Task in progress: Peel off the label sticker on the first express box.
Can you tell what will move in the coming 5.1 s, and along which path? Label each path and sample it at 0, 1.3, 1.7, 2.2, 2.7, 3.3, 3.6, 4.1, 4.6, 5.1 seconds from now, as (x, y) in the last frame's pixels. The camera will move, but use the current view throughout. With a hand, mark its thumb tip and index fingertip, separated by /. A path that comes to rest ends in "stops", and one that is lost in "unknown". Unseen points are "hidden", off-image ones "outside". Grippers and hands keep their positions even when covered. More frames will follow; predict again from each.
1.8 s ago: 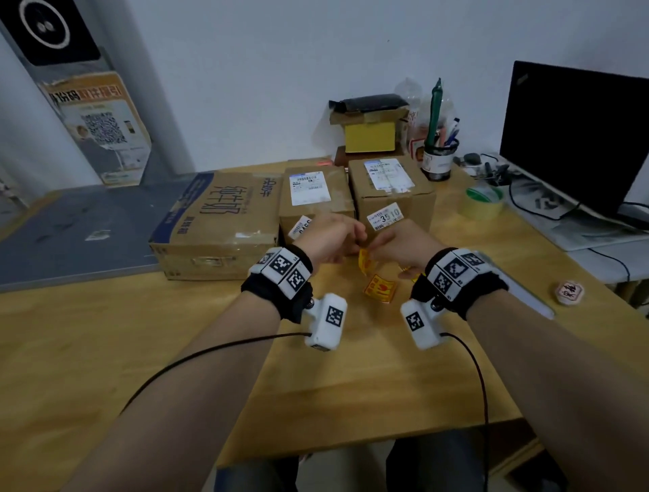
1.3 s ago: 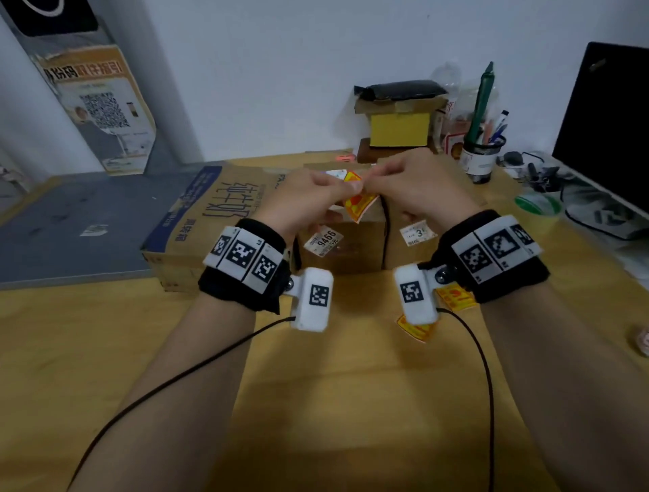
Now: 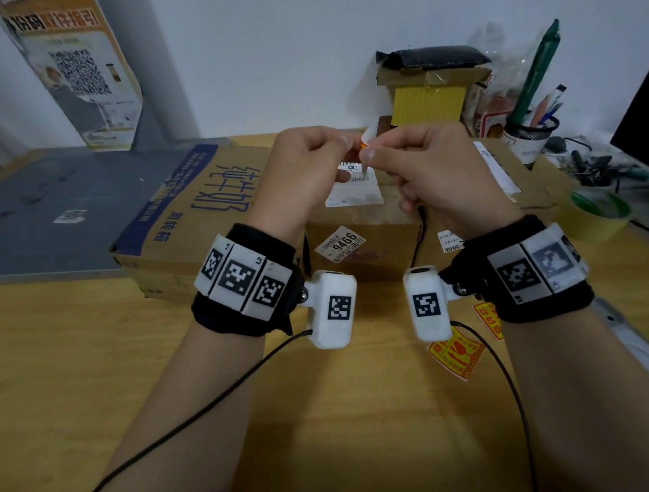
yellow fragile sticker: (363, 154) (364, 152) (366, 153) (357, 161) (353, 160) (349, 165) (356, 132) (355, 149) (355, 165) (351, 153)
left hand: (344, 134)/(367, 139) (354, 152)/(364, 141) (354, 149)/(365, 140) (353, 140)/(364, 142) (348, 138)/(356, 150) (344, 140)/(352, 157) (352, 139)/(361, 146) (350, 144)/(357, 162) (350, 146)/(359, 164) (340, 137)/(353, 153)
right hand: (366, 150)/(364, 156) (366, 150)/(364, 156) (369, 149)/(365, 155) (367, 148)/(362, 158) (363, 138)/(363, 149) (369, 146)/(367, 166) (356, 135)/(361, 160) (365, 144)/(365, 158) (372, 148)/(370, 163) (372, 146)/(369, 163)

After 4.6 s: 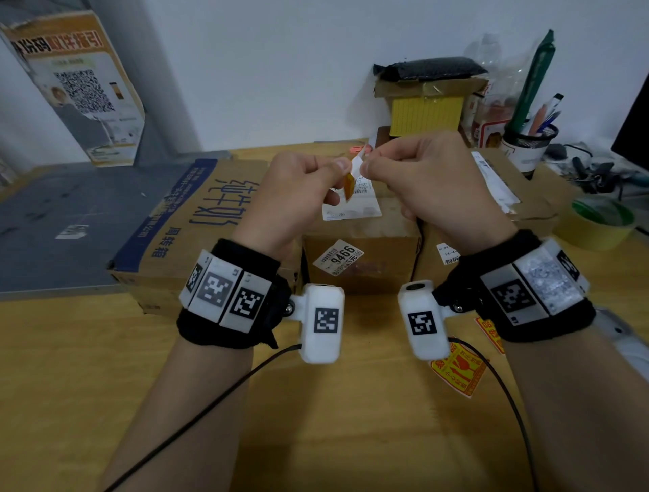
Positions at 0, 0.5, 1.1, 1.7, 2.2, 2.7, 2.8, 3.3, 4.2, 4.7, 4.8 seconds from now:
yellow fragile sticker: (351, 179) (346, 168) (355, 160) (348, 169) (348, 165) (341, 167) (338, 170) (350, 171) (353, 180) (346, 189) (345, 184)
left hand: (346, 160)/(355, 178) (335, 152)/(348, 168) (343, 148)/(362, 164) (343, 153)/(351, 169) (332, 154)/(342, 172) (322, 157)/(332, 171) (319, 157)/(330, 172) (335, 151)/(343, 166) (353, 149)/(363, 162) (343, 159)/(353, 170) (342, 155)/(353, 165)
right hand: (368, 162)/(366, 176) (367, 160)/(365, 176) (356, 155)/(365, 176) (354, 164)/(375, 177) (357, 169)/(374, 183) (358, 171)/(372, 185) (359, 173)/(371, 187) (363, 158)/(368, 187) (361, 165)/(374, 195) (354, 165)/(366, 195) (357, 163)/(365, 192)

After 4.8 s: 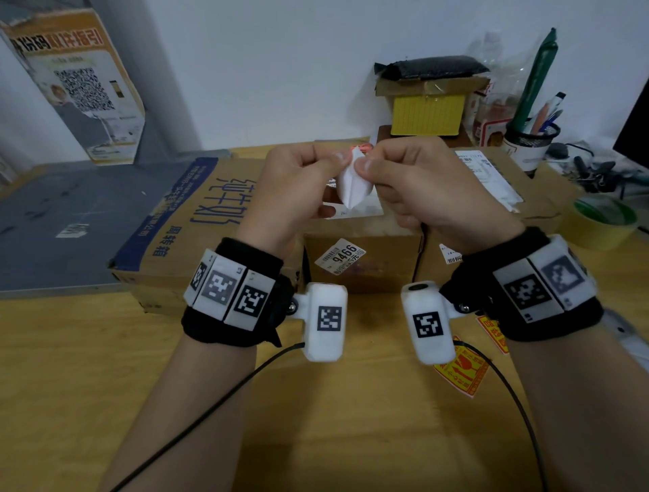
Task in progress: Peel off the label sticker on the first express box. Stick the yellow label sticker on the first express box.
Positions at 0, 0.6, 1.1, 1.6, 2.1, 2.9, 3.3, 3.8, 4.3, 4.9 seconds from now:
yellow fragile sticker: (348, 183) (346, 168) (331, 160) (279, 162) (297, 160) (314, 166) (330, 193) (331, 176) (333, 161) (357, 172)
white sticker backing paper: (360, 185) (362, 166) (365, 152) (363, 219) (331, 245) (378, 328) stops
left hand: (345, 153)/(355, 163) (331, 155)/(343, 161) (313, 144)/(322, 156) (266, 142)/(269, 158) (292, 140)/(290, 155) (309, 146)/(313, 157) (326, 173)/(332, 176) (318, 160)/(325, 165) (313, 136)/(344, 155) (337, 168)/(343, 164)
right hand: (359, 161)/(368, 190) (370, 154)/(375, 182) (377, 142)/(379, 172) (350, 185)/(365, 235) (338, 251)/(351, 249) (322, 224)/(348, 219) (327, 213)/(339, 189) (338, 192)/(334, 176) (345, 156)/(340, 156) (371, 142)/(372, 180)

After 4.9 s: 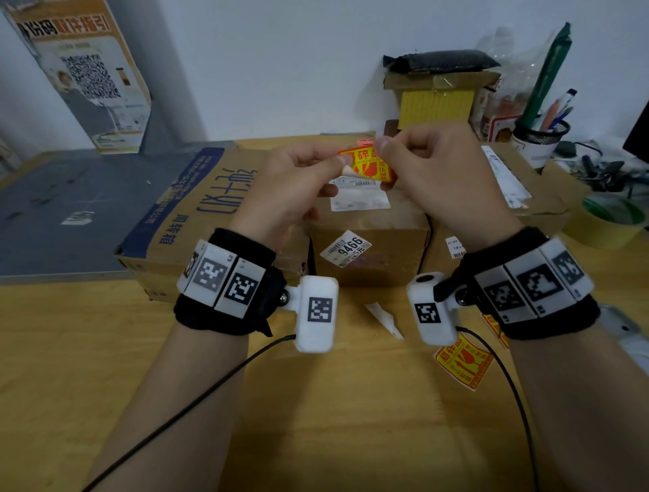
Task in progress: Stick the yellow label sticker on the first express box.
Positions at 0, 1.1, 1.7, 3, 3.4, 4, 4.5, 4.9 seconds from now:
yellow fragile sticker: (366, 163) (364, 200) (364, 202) (358, 205) (362, 209) (354, 213) (351, 206) (351, 205)
left hand: (346, 159)/(352, 156) (365, 207)/(343, 188) (351, 206)/(336, 192) (354, 211)/(349, 199) (354, 210)/(353, 196) (330, 218)/(341, 195) stops
right hand: (381, 133)/(380, 172) (376, 180)/(379, 200) (378, 188)/(379, 206) (364, 211)/(369, 200) (362, 203)/(355, 204) (377, 201)/(325, 201) (366, 199)/(334, 215) (358, 201)/(340, 221)

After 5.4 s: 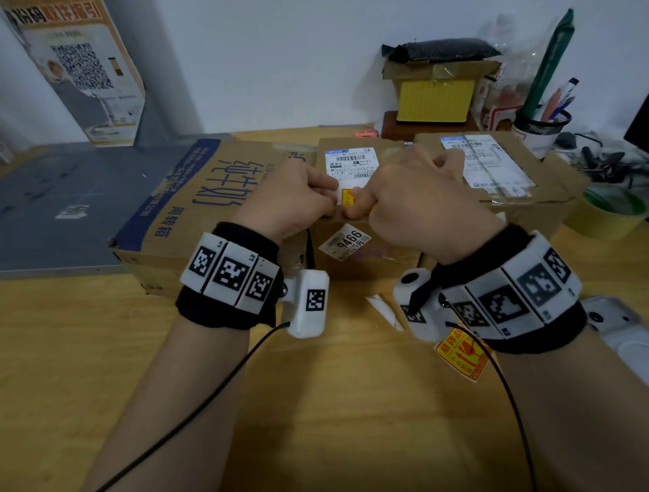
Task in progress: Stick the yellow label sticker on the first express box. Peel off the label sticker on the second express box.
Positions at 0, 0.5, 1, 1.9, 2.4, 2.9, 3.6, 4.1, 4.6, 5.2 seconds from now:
yellow fragile sticker: (350, 198) (354, 199) (359, 202) (350, 198) (352, 197) (357, 135) stops
small cardboard box labeled 9466: (361, 219) (361, 219) (361, 219) (361, 219) (361, 219) (361, 218) (356, 153) (368, 133) stops
small cardboard box labeled 3510: (497, 190) (497, 190) (497, 190) (497, 190) (497, 190) (497, 190) (497, 190) (499, 204) (433, 233) (395, 246)
left hand: (328, 205)/(339, 184) (328, 207)/(338, 184) (332, 201)/(361, 188) (318, 215)/(344, 188) (318, 220)/(344, 188) (318, 219)/(344, 187) (298, 184)/(325, 161) (482, 184)/(469, 185) (374, 201)/(386, 192) (442, 224)/(464, 230)
right hand: (363, 201)/(354, 211) (370, 204)/(348, 212) (394, 193)/(386, 192) (388, 210)/(356, 213) (372, 232)/(339, 224) (382, 218)/(359, 224) (383, 201)/(349, 199) (526, 192)/(544, 171) (443, 205)/(454, 193) (501, 264)/(519, 291)

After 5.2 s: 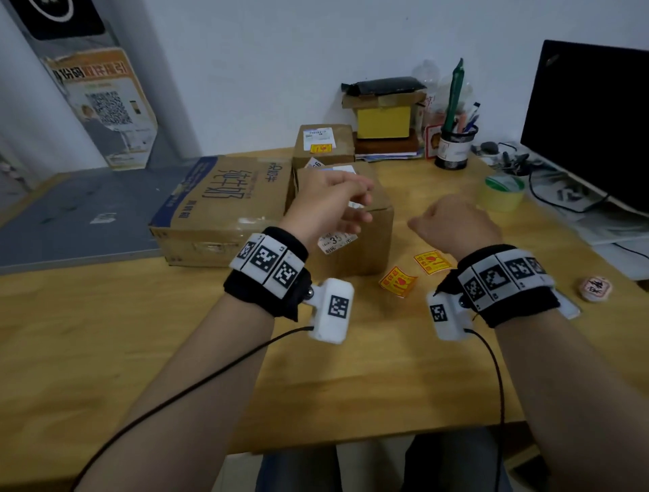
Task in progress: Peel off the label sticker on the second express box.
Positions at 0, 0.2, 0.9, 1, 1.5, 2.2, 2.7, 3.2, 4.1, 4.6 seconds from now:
yellow fragile sticker: (433, 262) (433, 262) (423, 264) (422, 263) (428, 265) (337, 171) (311, 162) (309, 150) stops
left hand: (359, 185)/(372, 188) (379, 202)/(393, 208) (368, 197)/(383, 201) (369, 197)/(382, 201) (368, 197)/(379, 202) (324, 152)/(328, 160) (309, 143)/(299, 131) (309, 138)/(315, 144) stops
right hand: (411, 218)/(425, 235) (413, 260)/(439, 256) (414, 275)/(434, 263) (416, 272)/(433, 261) (415, 271)/(430, 267) (326, 158)/(330, 166) (318, 146)/(319, 154) stops

